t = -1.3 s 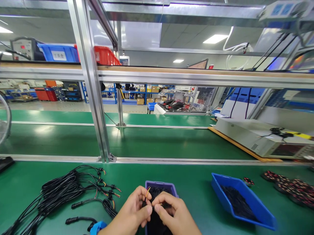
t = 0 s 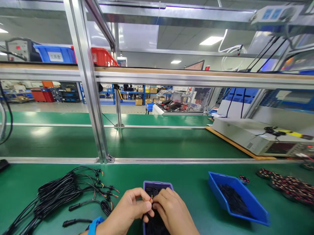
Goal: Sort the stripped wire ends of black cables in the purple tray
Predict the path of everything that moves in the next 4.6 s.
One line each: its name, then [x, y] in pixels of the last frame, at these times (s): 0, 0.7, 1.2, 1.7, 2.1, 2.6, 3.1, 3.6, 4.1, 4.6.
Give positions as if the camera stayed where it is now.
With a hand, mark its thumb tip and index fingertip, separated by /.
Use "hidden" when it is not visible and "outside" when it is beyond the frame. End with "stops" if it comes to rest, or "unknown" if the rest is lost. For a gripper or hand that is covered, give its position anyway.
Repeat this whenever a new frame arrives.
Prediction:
black cable bundle with stripped wire ends: [147, 205] [148, 205] [148, 206] [148, 206] [149, 209] [149, 209] [148, 209] [148, 208] [147, 208] [149, 212]
left hand: [154, 200]/[150, 202] [155, 199]/[151, 204] [156, 202]/[152, 205] [156, 200]/[152, 205] [159, 205]/[153, 210] [159, 206]/[152, 211] [159, 205]/[153, 212] [157, 203]/[152, 209] [156, 203]/[151, 209] [155, 215]/[150, 204]
right hand: [158, 200]/[153, 203] [163, 191]/[159, 197] [162, 194]/[158, 201] [159, 195]/[154, 199] [159, 193]/[155, 196] [160, 194]/[155, 197] [158, 194]/[154, 198] [158, 193]/[155, 194] [156, 196]/[153, 201] [156, 205]/[152, 209]

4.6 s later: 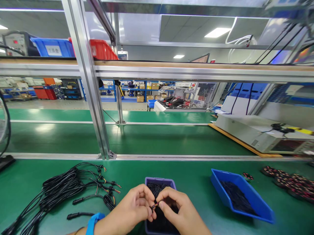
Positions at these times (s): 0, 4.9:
black cable bundle with stripped wire ends: [151, 208] [101, 143]
black cable bundle with stripped wire ends: [62, 185] [64, 224]
left hand: [157, 211]/[152, 200] outside/[64, 218]

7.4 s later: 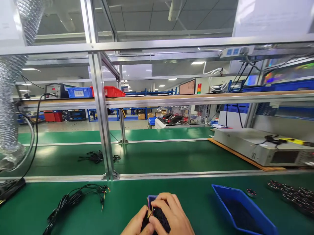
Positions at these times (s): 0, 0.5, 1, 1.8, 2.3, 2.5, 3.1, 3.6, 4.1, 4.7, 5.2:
black cable bundle with stripped wire ends: [153, 219] [149, 217] [145, 216] [147, 213] [147, 213] [147, 214] [147, 215] [148, 215] [147, 217] [147, 217] [145, 216]

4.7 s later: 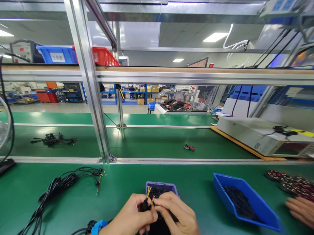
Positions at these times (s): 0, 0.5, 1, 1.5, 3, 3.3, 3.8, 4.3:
black cable bundle with stripped wire ends: [145, 207] [143, 204] [144, 207] [144, 209] [142, 208] [142, 210] [146, 212] [139, 203]
left hand: [159, 212]/[153, 211] [157, 203]/[151, 207] [156, 216]/[150, 207] [157, 224]/[147, 208] [158, 225]/[148, 211] [158, 228]/[148, 213] [159, 229]/[150, 210] [154, 202]/[148, 205]
right hand: [159, 204]/[152, 202] [164, 196]/[157, 189] [159, 205]/[157, 209] [158, 213]/[151, 205] [159, 218]/[154, 216] [165, 219]/[161, 224] [161, 224]/[155, 224] outside

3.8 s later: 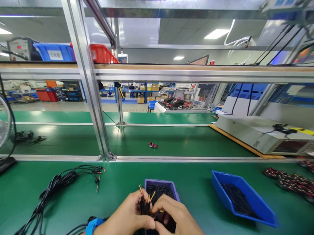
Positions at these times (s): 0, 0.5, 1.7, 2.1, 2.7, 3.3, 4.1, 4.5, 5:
black cable bundle with stripped wire ends: [145, 208] [138, 200] stops
left hand: [157, 225]/[148, 206] [152, 198]/[146, 201] [156, 197]/[152, 202] [158, 198]/[152, 203] [158, 200]/[152, 206] [158, 200]/[151, 205] [156, 198]/[151, 202] [154, 194]/[149, 200] [156, 199]/[149, 203]
right hand: [159, 220]/[153, 220] outside [160, 201]/[160, 210] [161, 194]/[161, 202] [160, 194]/[160, 200] [160, 193]/[160, 198] [157, 196]/[156, 199] [162, 196]/[150, 193] [164, 193]/[158, 197]

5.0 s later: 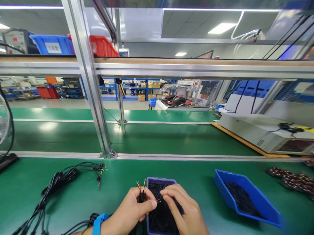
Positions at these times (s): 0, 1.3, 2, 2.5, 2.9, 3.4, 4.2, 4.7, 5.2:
black cable bundle with stripped wire ends: [142, 198] [143, 202] [145, 204] [142, 199] [148, 199] [150, 196] [148, 198] stops
left hand: [159, 198]/[152, 202] [162, 202]/[154, 208] [159, 215]/[156, 199] [152, 200]/[154, 191] [155, 195]/[157, 191] [168, 193]/[160, 200] [164, 194]/[158, 203] [164, 191]/[158, 200] [166, 196]/[160, 204]
right hand: [167, 192]/[161, 196] [164, 198]/[160, 202] [163, 204]/[161, 209] [162, 216]/[171, 233] [162, 199]/[156, 201] [164, 192]/[160, 197] [171, 189]/[167, 195] [171, 190]/[163, 186] [170, 190]/[166, 188]

